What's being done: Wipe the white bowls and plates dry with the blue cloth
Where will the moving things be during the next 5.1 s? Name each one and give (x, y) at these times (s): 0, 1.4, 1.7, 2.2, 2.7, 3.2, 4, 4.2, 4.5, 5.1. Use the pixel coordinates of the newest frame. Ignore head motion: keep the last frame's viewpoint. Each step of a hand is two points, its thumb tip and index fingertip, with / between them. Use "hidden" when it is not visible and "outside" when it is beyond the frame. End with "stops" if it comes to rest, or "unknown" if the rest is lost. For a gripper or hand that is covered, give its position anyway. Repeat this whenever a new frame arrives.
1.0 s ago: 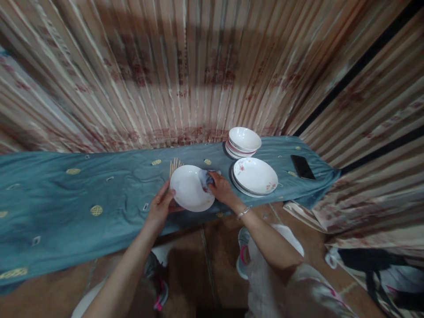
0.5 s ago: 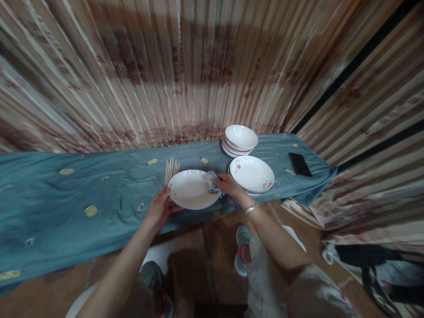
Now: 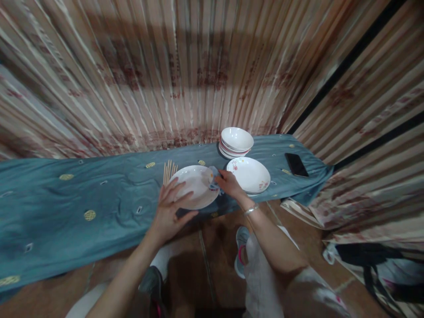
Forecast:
white shallow plate: (195, 187) (189, 181) (186, 181) (185, 181) (185, 182) (190, 189) (179, 184) (176, 183) (178, 182) (184, 179)
light blue cloth: (214, 179) (188, 163) (196, 161) (202, 172) (204, 175) (204, 172) (199, 173) (197, 181) (181, 189) (188, 174)
left hand: (192, 208)/(192, 194) (188, 186)/(186, 184) (180, 184)/(178, 184) (169, 178)/(173, 180) (167, 181)/(172, 176) (174, 179)/(177, 179) (158, 180)/(160, 174) (159, 179)/(160, 172) (165, 175)/(167, 173) (181, 175)/(178, 175)
right hand: (216, 178)/(218, 182) (190, 178)/(185, 162) (200, 167)/(197, 155) (205, 168)/(203, 161) (206, 170)/(203, 165) (204, 168)/(201, 164) (201, 178)/(198, 170) (193, 193)/(197, 177) (183, 206)/(178, 189) (187, 189)/(189, 167)

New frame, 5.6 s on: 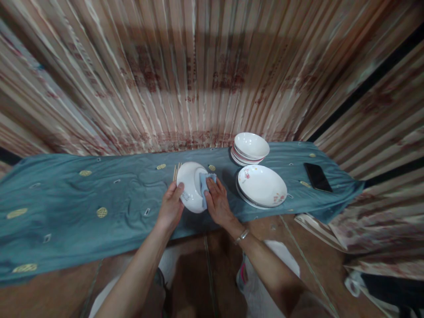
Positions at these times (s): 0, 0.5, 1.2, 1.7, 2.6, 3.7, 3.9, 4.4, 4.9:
white shallow plate: (193, 186) (196, 184) (202, 185) (201, 186) (197, 186) (208, 182) (210, 184) (207, 190) (200, 188)
light blue cloth: (206, 184) (201, 195) (204, 182) (211, 177) (212, 192) (199, 196) (201, 194) (218, 174) (214, 180)
left hand: (189, 183)/(186, 181) (190, 180)/(187, 178) (197, 185)/(197, 184) (197, 185)/(197, 186) (191, 180)/(189, 179) (200, 192)/(200, 189) (203, 195)/(203, 194) (204, 195)/(202, 202) (192, 191)/(192, 191)
right hand: (205, 193)/(205, 179) (203, 209)/(197, 192) (205, 189)/(205, 170) (213, 177)/(212, 166) (215, 196)/(211, 193) (200, 200)/(195, 180) (203, 194)/(197, 176) (222, 167)/(213, 161) unknown

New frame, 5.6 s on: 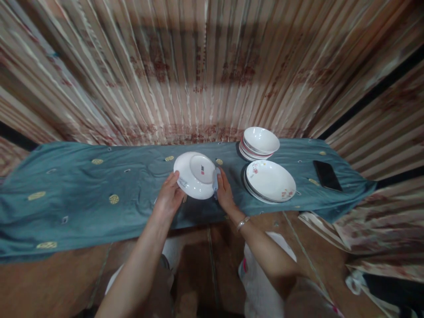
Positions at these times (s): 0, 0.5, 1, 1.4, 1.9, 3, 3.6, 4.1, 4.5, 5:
white shallow plate: (196, 175) (198, 176) (206, 174) (208, 177) (213, 184) (203, 178) stops
light blue cloth: (216, 180) (201, 191) (199, 188) (211, 178) (216, 181) (220, 175) (210, 178) (207, 183) (217, 173) (217, 177)
left hand: (180, 172)/(180, 170) (187, 173)/(187, 172) (200, 173)/(196, 174) (206, 178)/(204, 178) (215, 187)/(211, 192) (193, 174)/(193, 174) (197, 175)/(196, 172) (204, 178)/(205, 175) (204, 179)/(206, 177) (202, 175)/(203, 172)
right hand: (219, 174)/(216, 168) (199, 195)/(204, 173) (197, 192)/(194, 174) (211, 177)/(214, 157) (217, 176)/(213, 159) (224, 163)/(217, 166) (211, 177)/(215, 163) (209, 177)/(212, 158) (219, 167)/(220, 154) (218, 176)/(221, 163)

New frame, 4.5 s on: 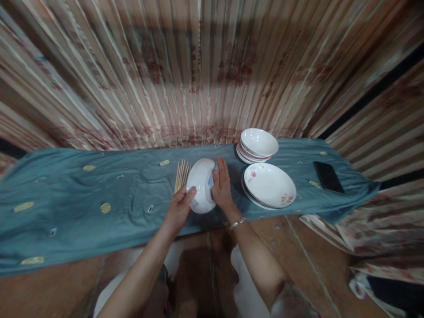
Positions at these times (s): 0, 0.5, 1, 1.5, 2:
white shallow plate: (202, 185) (200, 185) (200, 184) (204, 185) (211, 186)
light blue cloth: (213, 178) (213, 182) (204, 186) (207, 192) (222, 177)
left hand: (198, 187)/(201, 183) (195, 184)/(198, 179) (195, 184)/(196, 177) (200, 187)/(203, 182) (209, 190)/(211, 186)
right hand: (215, 172)/(216, 158) (215, 181)/(218, 168) (203, 197)/(208, 175) (207, 189)/(207, 169) (221, 174)/(224, 161)

